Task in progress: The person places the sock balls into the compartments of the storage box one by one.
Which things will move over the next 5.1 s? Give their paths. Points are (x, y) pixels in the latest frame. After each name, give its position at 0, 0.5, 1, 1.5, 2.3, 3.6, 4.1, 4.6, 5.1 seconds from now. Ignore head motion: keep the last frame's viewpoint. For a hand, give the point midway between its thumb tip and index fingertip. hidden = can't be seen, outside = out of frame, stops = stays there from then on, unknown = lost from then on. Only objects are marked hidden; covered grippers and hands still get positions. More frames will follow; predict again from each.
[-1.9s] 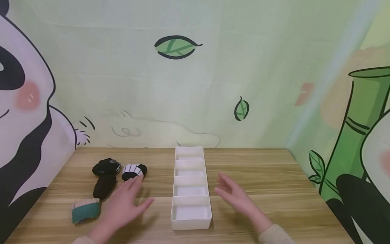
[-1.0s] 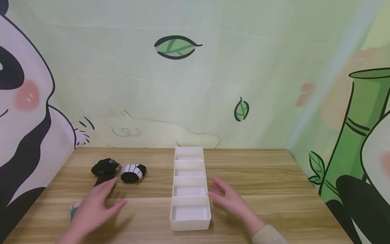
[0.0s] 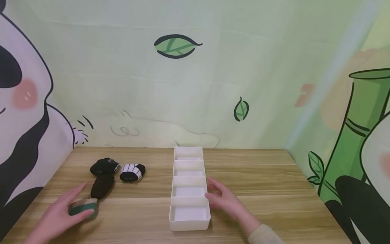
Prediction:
teal and beige sock ball: (84, 209) (84, 209) (84, 209) (84, 210) (84, 210) (104, 201) (119, 197) (132, 194) (140, 190)
left hand: (97, 190) (94, 194) (94, 198) (94, 200) (93, 199) (113, 193) (126, 190) (138, 185) (145, 181)

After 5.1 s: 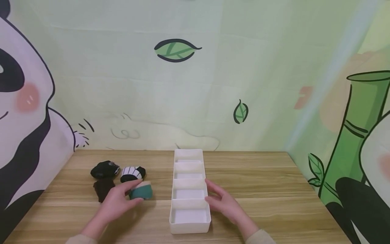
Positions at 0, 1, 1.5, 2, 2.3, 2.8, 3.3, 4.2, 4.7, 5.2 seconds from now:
teal and beige sock ball: (141, 191) (154, 178) (161, 170) (168, 164) (173, 159) (179, 154) (181, 150) (183, 155) (185, 155) (186, 156)
left hand: (145, 183) (156, 171) (163, 165) (169, 159) (174, 155) (180, 150) (182, 147) (184, 151) stops

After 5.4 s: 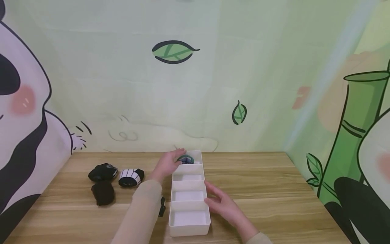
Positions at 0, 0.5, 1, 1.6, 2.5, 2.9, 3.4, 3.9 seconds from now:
left hand: (183, 154) (184, 155) (181, 154) (173, 155) (163, 159) (156, 162) (141, 162) (121, 161)

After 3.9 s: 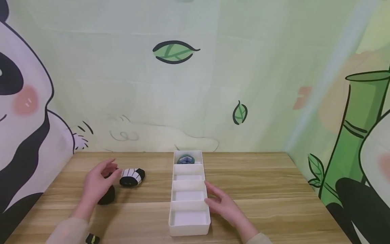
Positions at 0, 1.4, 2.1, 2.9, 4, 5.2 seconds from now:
dark brown sock ball: (107, 196) (107, 196) (103, 192) (105, 190) (103, 191) (111, 186)
left hand: (122, 161) (107, 177) (112, 181) (109, 183) (105, 184) (114, 179)

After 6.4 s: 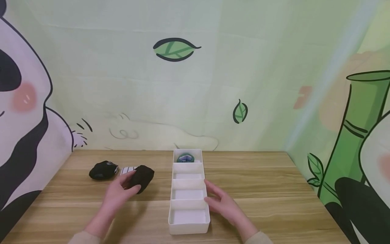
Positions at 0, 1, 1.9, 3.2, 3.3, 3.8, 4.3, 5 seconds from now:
dark brown sock ball: (141, 179) (164, 170) (181, 167) (186, 168) (186, 168) (187, 170) (188, 171) (185, 174)
left hand: (141, 174) (162, 166) (179, 163) (184, 163) stops

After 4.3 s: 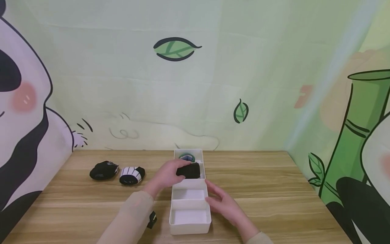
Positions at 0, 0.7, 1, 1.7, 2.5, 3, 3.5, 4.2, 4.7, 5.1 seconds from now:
left hand: (187, 165) (186, 165) (186, 165) (180, 162) (166, 162) (152, 159) (141, 158) (138, 161) (138, 164) (140, 167)

